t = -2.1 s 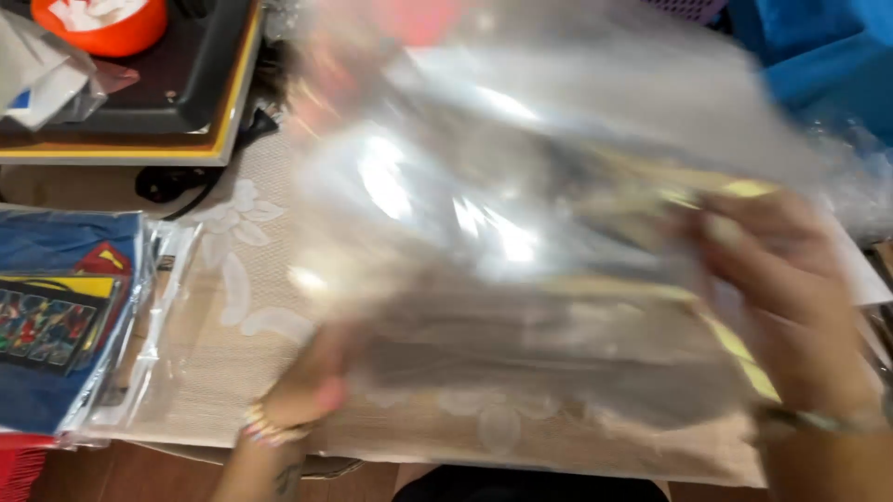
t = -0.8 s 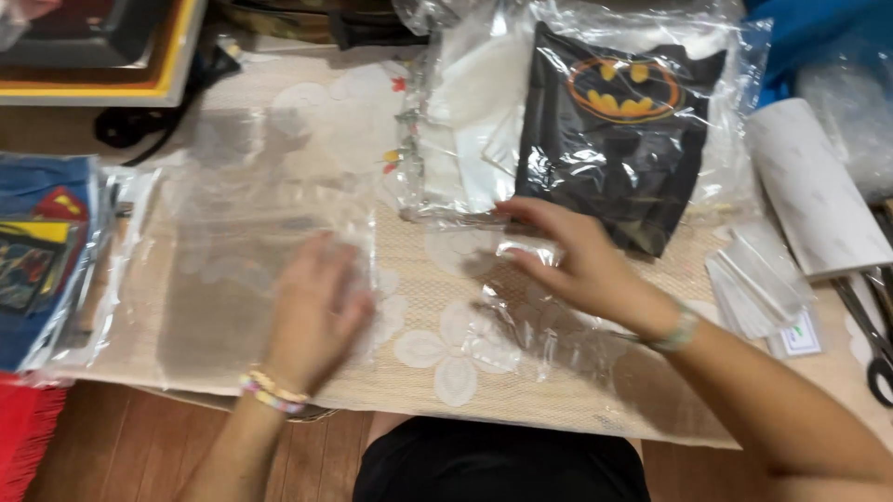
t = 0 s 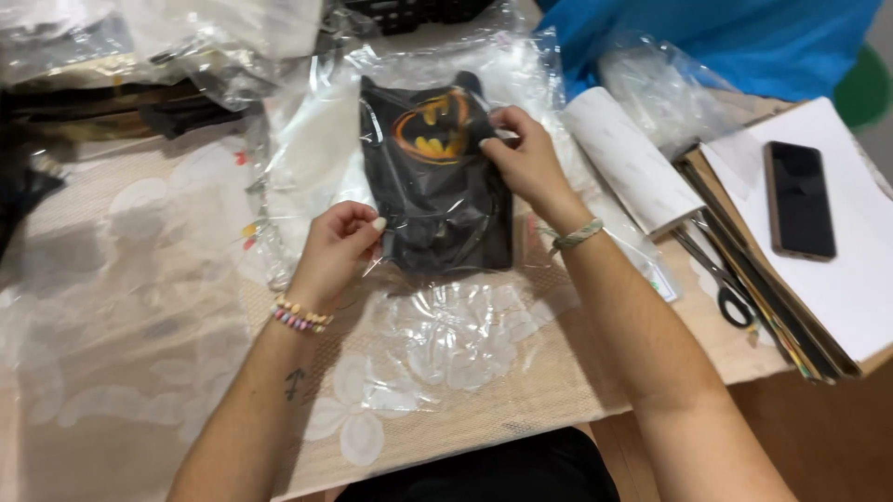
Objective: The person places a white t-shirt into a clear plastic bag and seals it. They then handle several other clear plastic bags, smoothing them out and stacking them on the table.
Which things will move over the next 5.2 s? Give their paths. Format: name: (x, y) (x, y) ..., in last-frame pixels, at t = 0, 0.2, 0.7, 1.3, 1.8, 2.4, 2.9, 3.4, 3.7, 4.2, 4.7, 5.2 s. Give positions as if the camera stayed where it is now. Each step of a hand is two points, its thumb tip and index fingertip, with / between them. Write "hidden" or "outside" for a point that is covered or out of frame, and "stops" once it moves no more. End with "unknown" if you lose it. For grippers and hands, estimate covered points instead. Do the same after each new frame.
black Batman shirt in clear bag: (435, 179) (486, 175) (728, 205) (696, 212) (696, 212) (696, 212) (696, 212) hidden hidden hidden hidden hidden
stack of medium shiny clear bags: hidden hidden (420, 163) (420, 163) (420, 163) (450, 161) (440, 132) (328, 229) (134, 331) (61, 351) (73, 331) (38, 319)
left hand: (384, 224)/(381, 221) (403, 241)/(403, 237) (405, 415)/(413, 386) (409, 459)/(400, 401) (429, 348)/(427, 298) (403, 126)/(393, 118) (414, 111)/(410, 86) (311, 252)/(286, 217) (225, 415)/(211, 376) (266, 472)/(249, 424) (81, 381)/(31, 362) (149, 363)/(62, 346)
right hand: (486, 143)/(491, 122) (554, 128)/(564, 97) (771, 165)/(786, 176) (578, 380)/(530, 356) (462, 185)/(490, 131) (501, 124)/(532, 116) (492, 140)/(545, 107) (399, 217)/(442, 228) (187, 252)/(200, 191) (114, 294)/(115, 255) (160, 262)/(108, 208) (184, 319)/(178, 228)

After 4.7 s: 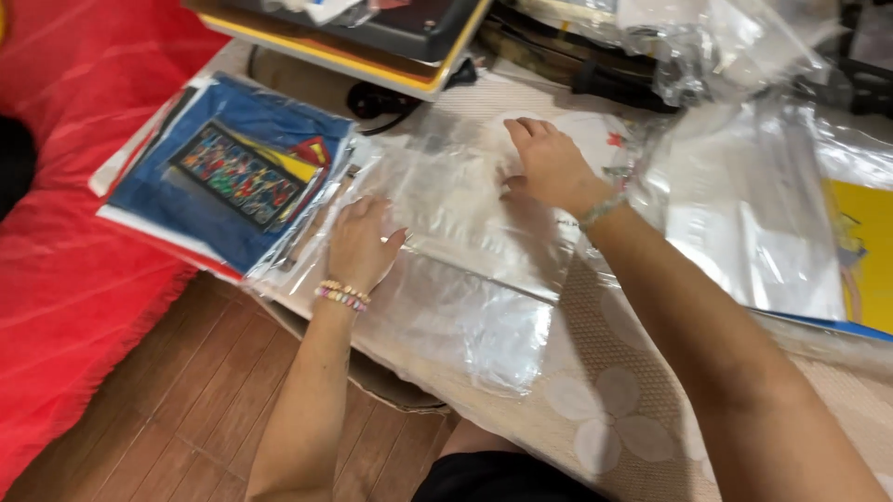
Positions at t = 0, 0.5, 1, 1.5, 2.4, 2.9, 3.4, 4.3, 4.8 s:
stack of medium shiny clear bags: (467, 209) (506, 198) (513, 187) (513, 187) (487, 183) (492, 184) (490, 184) (493, 183) (485, 182)
left hand: (404, 235)/(388, 201) (469, 260)/(432, 209) (489, 318)/(483, 270) (472, 339)/(450, 276) (474, 302)/(463, 257) (476, 314)/(468, 264) (482, 303)/(474, 265) (482, 288)/(491, 276) (505, 259)/(522, 248)
right hand: (509, 188)/(510, 127) (521, 248)/(559, 177) (521, 239)/(522, 203) (512, 308)/(482, 286) (530, 202)/(539, 162) (531, 213)/(549, 161) (540, 209)/(544, 163) (585, 247)/(583, 207) (567, 196)/(596, 178)

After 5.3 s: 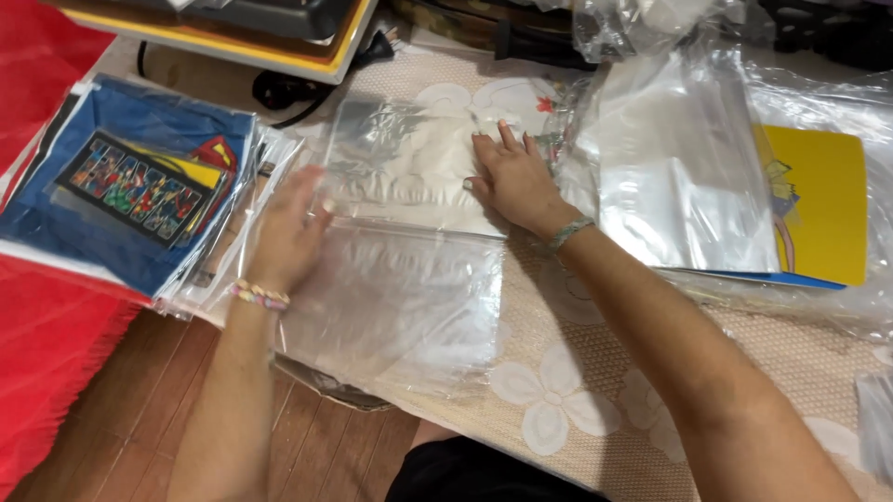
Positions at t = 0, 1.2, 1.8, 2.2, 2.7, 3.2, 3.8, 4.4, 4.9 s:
stack of large clear plastic bags: (405, 244) (405, 244) (405, 244) (405, 244) (409, 245) (406, 243) (414, 244) (401, 249) (389, 258)
stack of medium shiny clear bags: (416, 167) (404, 163) (411, 171) (412, 162) (421, 171) (417, 165) (421, 165) (418, 167) (393, 172)
left hand: (332, 208)/(330, 175) (330, 194)/(311, 167) (286, 209)/(259, 171) (320, 343)/(323, 347) (358, 164)/(302, 164) (333, 174)/(306, 164) (356, 172)/(318, 170) (339, 172)/(307, 156) (312, 200)/(302, 187)
right hand: (472, 181)/(476, 139) (473, 186)/(481, 137) (428, 289)/(410, 284) (497, 233)/(514, 201) (477, 199)/(509, 197) (477, 206)/(504, 188) (491, 208)/(501, 193) (482, 212)/(500, 188) (467, 211)/(511, 166)

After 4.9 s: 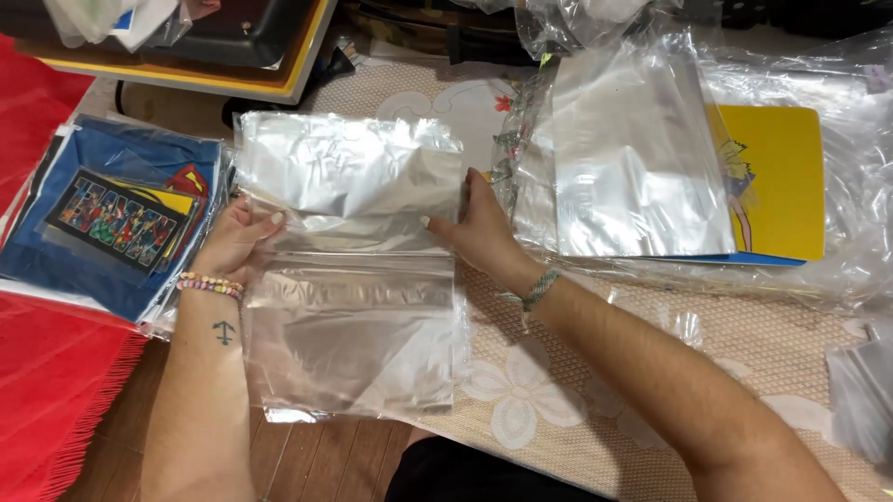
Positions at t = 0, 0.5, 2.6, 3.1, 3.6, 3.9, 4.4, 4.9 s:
stack of large clear plastic bags: (356, 272) (404, 276) hidden hidden hidden (655, 344) (664, 361) (685, 391)
stack of medium shiny clear bags: (352, 188) (395, 186) hidden hidden hidden (664, 243) (669, 265) (677, 340)
loose bunch of clear plastic bags: (639, 151) (639, 151) (592, 177) (577, 181) (372, 235) (370, 241) (380, 248) (380, 248)
left hand: (284, 221)/(274, 209) (322, 225)/(308, 210) (635, 161)/(664, 159) (574, 140)/(555, 137) (330, 227)/(321, 226) (340, 211)/(305, 184) (524, 292)/(534, 258) (647, 281)/(687, 243)
right hand: (422, 222)/(467, 172) (479, 244)/(478, 229) unknown

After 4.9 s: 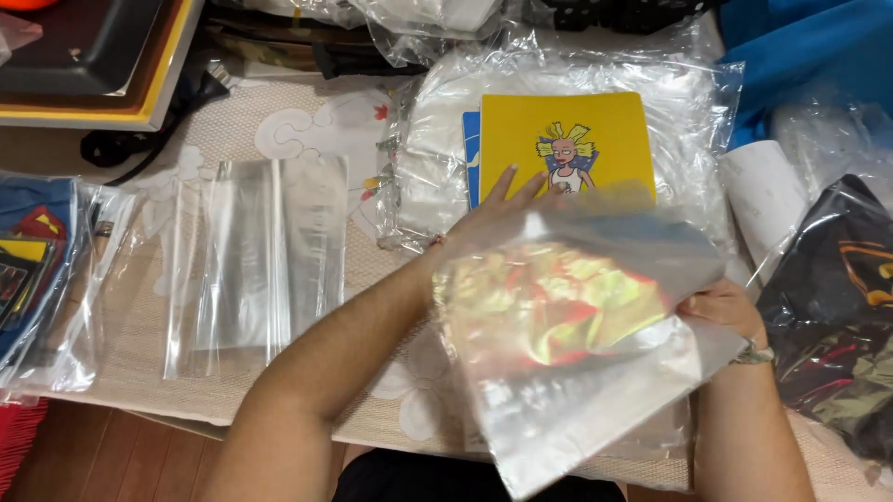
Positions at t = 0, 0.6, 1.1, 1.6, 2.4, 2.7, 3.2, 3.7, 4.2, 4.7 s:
stack of large clear plastic bags: (586, 349) (574, 343) (583, 263) (525, 302) (548, 317) (536, 314) (537, 318) (546, 330) (484, 315) (444, 286)
stack of medium shiny clear bags: (579, 307) (569, 288) (597, 175) (532, 216) (543, 231) (537, 235) (536, 247) (542, 265) (422, 273) (388, 233)
left hand: (537, 255)/(563, 216) (557, 261)/(589, 184) (444, 242)/(480, 238) (426, 323)/(420, 290) (458, 235)/(437, 193) (419, 216)/(412, 189) (440, 245)/(410, 232) (467, 260)/(429, 230) (422, 363)/(429, 398) (369, 331)/(375, 329)
right hand: (680, 300)/(663, 286) (675, 290)/(665, 289) (664, 255)/(657, 249) (604, 243)/(617, 215) (613, 245)/(611, 237) (667, 362)/(664, 371) (611, 263)/(659, 221) (612, 238)/(615, 228) (469, 195)/(466, 195) (488, 175)/(491, 192)

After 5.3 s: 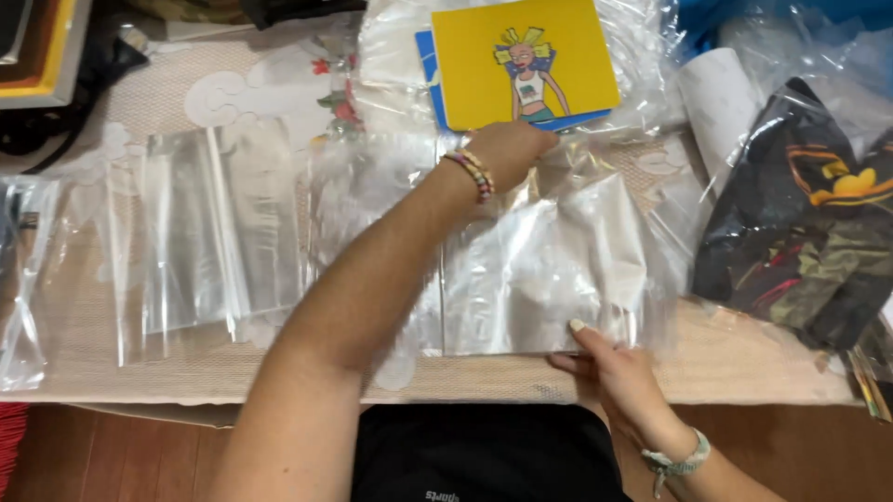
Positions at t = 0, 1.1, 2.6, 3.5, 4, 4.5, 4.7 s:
stack of large clear plastic bags: (481, 251) (487, 262) (452, 287) (460, 283) (473, 297) (496, 282) (499, 286)
stack of medium shiny clear bags: (537, 272) (534, 275) (515, 293) (513, 300) (530, 309) (572, 279) (580, 288)
left hand: (526, 154)/(543, 160) (389, 294)/(360, 234) (349, 248)/(339, 227) (351, 233)/(348, 222) (379, 246)/(361, 223) (378, 230)/(352, 210) (391, 236)/(372, 220)
right hand: (575, 325)/(596, 350) (615, 250)/(658, 198) (558, 235)/(551, 178) (647, 192)/(677, 151) (545, 282)/(561, 193) (589, 214)/(581, 182) (561, 207)/(570, 161)

